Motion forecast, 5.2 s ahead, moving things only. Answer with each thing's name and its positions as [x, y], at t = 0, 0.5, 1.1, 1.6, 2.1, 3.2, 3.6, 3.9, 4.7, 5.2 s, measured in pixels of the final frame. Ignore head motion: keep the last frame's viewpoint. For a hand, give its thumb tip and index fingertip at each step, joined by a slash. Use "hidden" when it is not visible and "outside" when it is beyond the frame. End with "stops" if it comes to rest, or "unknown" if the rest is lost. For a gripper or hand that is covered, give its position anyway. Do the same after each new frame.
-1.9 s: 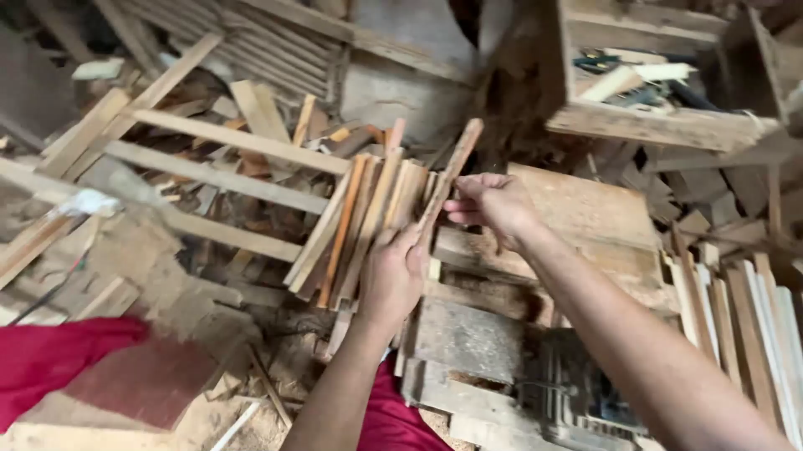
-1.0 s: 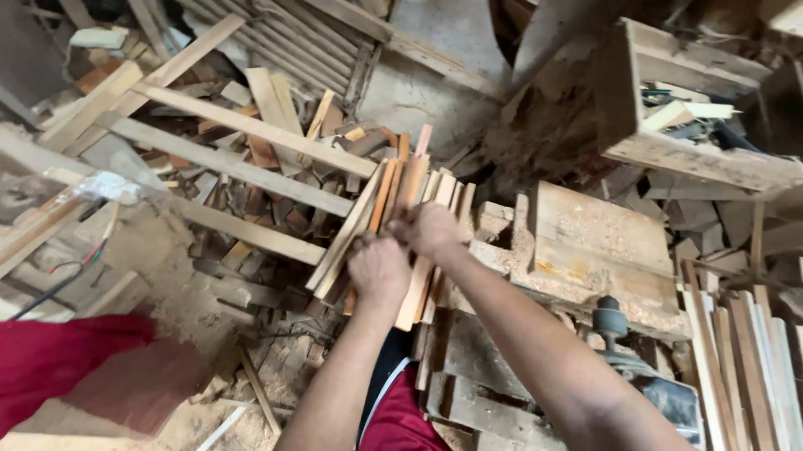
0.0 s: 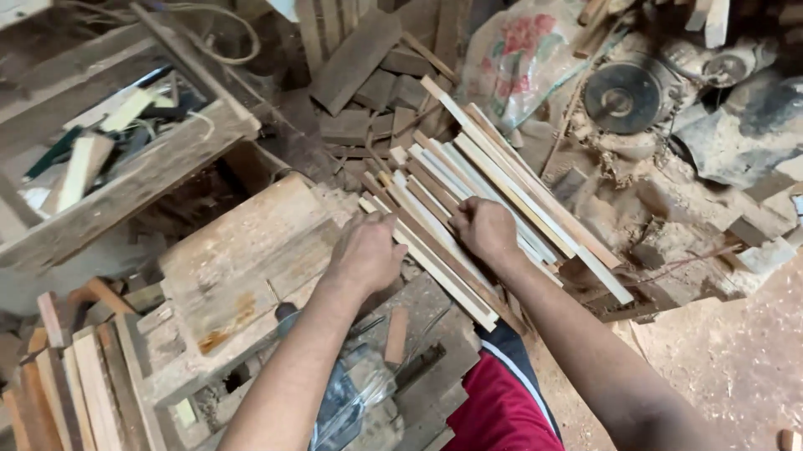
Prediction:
pale whitish wooden strip: [459, 236] [447, 215] [291, 250] [279, 208] [325, 233] [314, 236] [314, 238] [312, 237] [309, 244] [308, 246]
left hand: [405, 252]/[396, 223] [410, 234]/[383, 203] [200, 267]/[192, 258] [207, 292]/[197, 279] [238, 296]/[217, 265] [241, 292]/[246, 282] [246, 294]/[247, 283] [241, 293]/[245, 280] [239, 298]/[234, 288] [240, 300]/[238, 290]
right hand: [452, 219]/[458, 216] [450, 221]/[444, 224] [348, 253]/[355, 244] [306, 170]/[305, 162] [284, 264]/[270, 255] [279, 270]/[281, 254] [279, 272]/[281, 256] [280, 272]/[281, 254] stops

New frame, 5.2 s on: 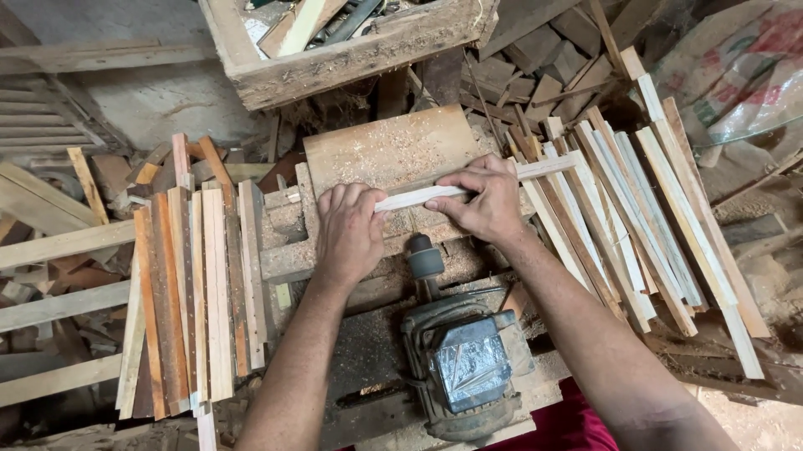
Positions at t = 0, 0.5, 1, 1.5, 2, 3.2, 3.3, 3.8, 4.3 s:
pale whitish wooden strip: [469, 185] [449, 184] [448, 188] [446, 187] [429, 188] [413, 190] [410, 193] [409, 196] [406, 190]

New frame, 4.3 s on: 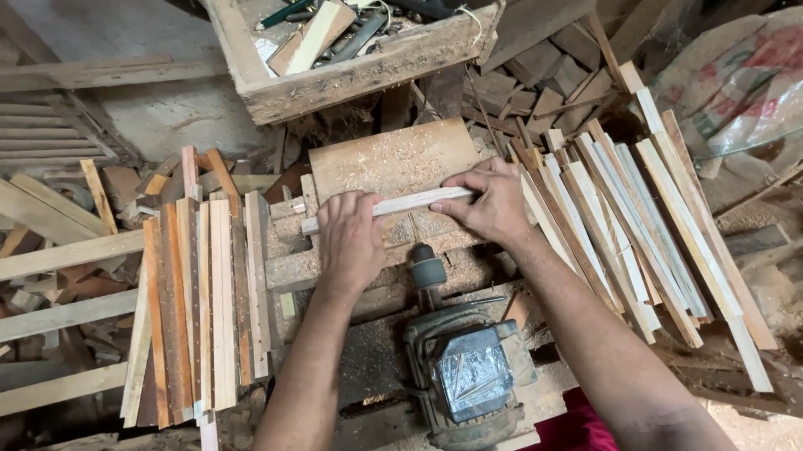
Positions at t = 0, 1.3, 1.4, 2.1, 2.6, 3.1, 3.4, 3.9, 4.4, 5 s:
pale whitish wooden strip: [409, 202] [391, 209] [390, 210] [390, 213] [373, 212] [370, 218] [370, 218] [357, 214] [354, 221] [352, 222]
right hand: [439, 208]/[450, 188] [433, 212]/[439, 193] [431, 212]/[438, 193] [430, 213]/[437, 196] [431, 209]/[435, 191] [430, 213]/[435, 197] [431, 216]/[436, 199] [430, 208]/[432, 191] [429, 213]/[432, 196] [430, 214]/[435, 198]

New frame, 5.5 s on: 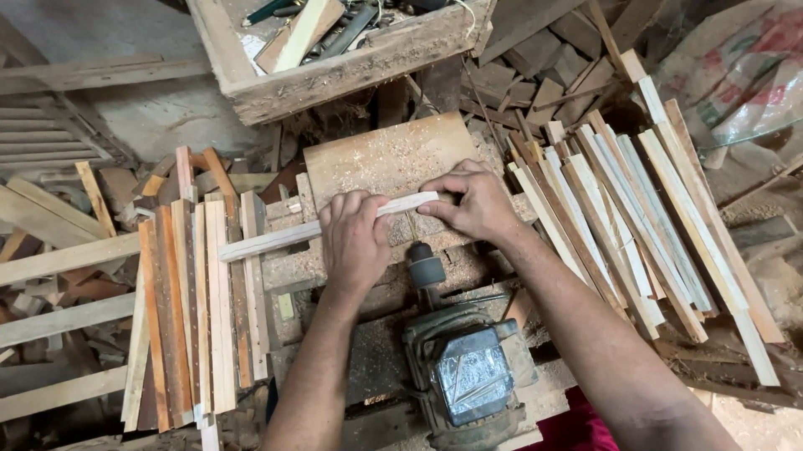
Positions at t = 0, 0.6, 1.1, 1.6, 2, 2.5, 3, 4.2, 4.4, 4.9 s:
pale whitish wooden strip: [330, 224] [331, 227] [317, 228] [316, 230] [314, 232] [316, 234] [231, 260] [202, 310] stops
left hand: [387, 221]/[384, 207] [387, 219]/[387, 211] [390, 217]/[390, 205] [389, 218]/[388, 208] [391, 221]/[389, 211] [382, 221]/[376, 205] [264, 271]/[248, 271] [526, 223]/[519, 190] [587, 238]/[586, 203] [616, 249]/[605, 220]
right hand: [424, 210]/[425, 193] [426, 213]/[427, 198] [420, 212]/[418, 195] [420, 213]/[418, 196] [420, 214]/[420, 198] [416, 206]/[415, 191] [246, 245]/[251, 243] [530, 202]/[532, 193] [613, 220]/[617, 214] [661, 230]/[655, 226]

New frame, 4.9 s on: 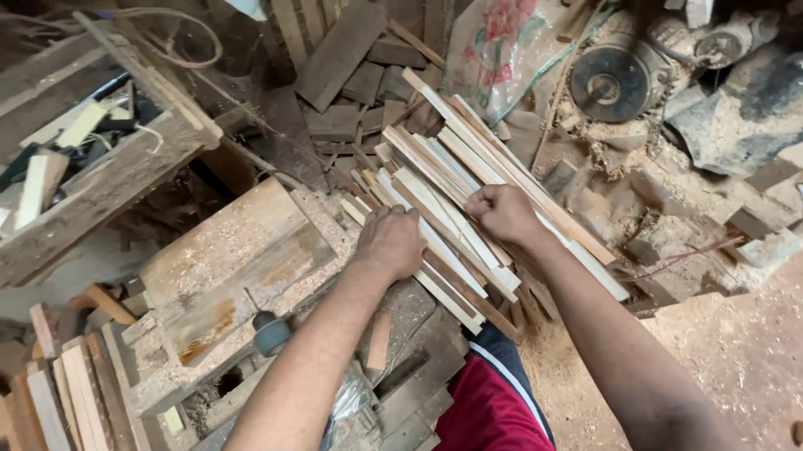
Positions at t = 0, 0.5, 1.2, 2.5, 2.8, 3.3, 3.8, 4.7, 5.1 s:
tan wooden strip: [452, 198] [401, 227] [405, 238] [282, 249] [287, 245] [298, 234] [303, 229] [303, 234] [307, 237]
left hand: [423, 245]/[414, 222] [357, 210]/[345, 202] [376, 228]/[364, 210] [209, 316]/[193, 309] [213, 312]/[203, 301] [215, 306]/[213, 294] [224, 304]/[220, 293] [219, 307]/[216, 295] [219, 311]/[218, 299]
right hand: [469, 209]/[467, 206] [402, 225]/[399, 221] [407, 241]/[407, 233] [285, 258]/[280, 244] [278, 264]/[274, 244] [255, 279]/[256, 260] [258, 277]/[259, 258] [259, 279]/[261, 263] [262, 281]/[266, 265]

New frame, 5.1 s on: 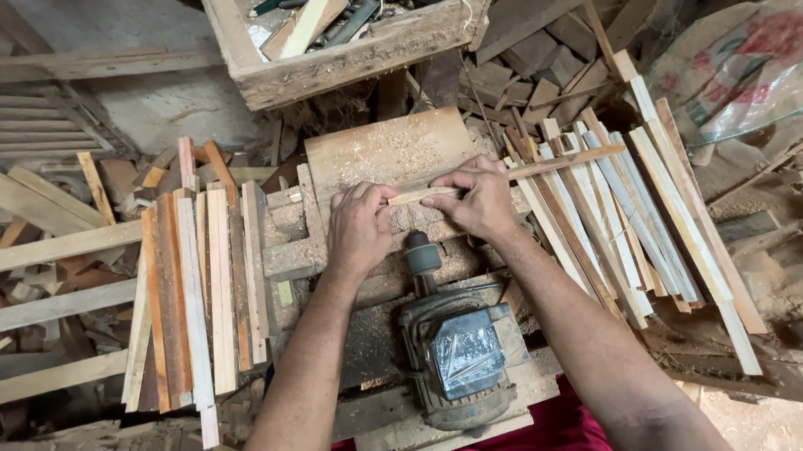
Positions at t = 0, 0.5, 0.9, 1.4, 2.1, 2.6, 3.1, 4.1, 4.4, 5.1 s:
tan wooden strip: [499, 177] [500, 178] [497, 182] [482, 177] [483, 185] [468, 180] [469, 181] [454, 183] [453, 185] [445, 183]
left hand: [386, 212]/[393, 200] [392, 213]/[393, 203] [381, 206]/[392, 197] [368, 214]/[374, 200] [368, 219]/[381, 205] [377, 209]/[376, 199] [377, 213]/[377, 203] [361, 217]/[359, 205] [362, 221]/[360, 209] [381, 206]/[383, 194]
right hand: [428, 202]/[437, 187] [429, 203]/[439, 190] [422, 198]/[431, 186] [436, 198]/[449, 178] [440, 207]/[453, 189] [430, 198]/[446, 179] [432, 202]/[447, 185] [431, 199]/[447, 179] [435, 202]/[449, 182] [422, 199]/[434, 178]

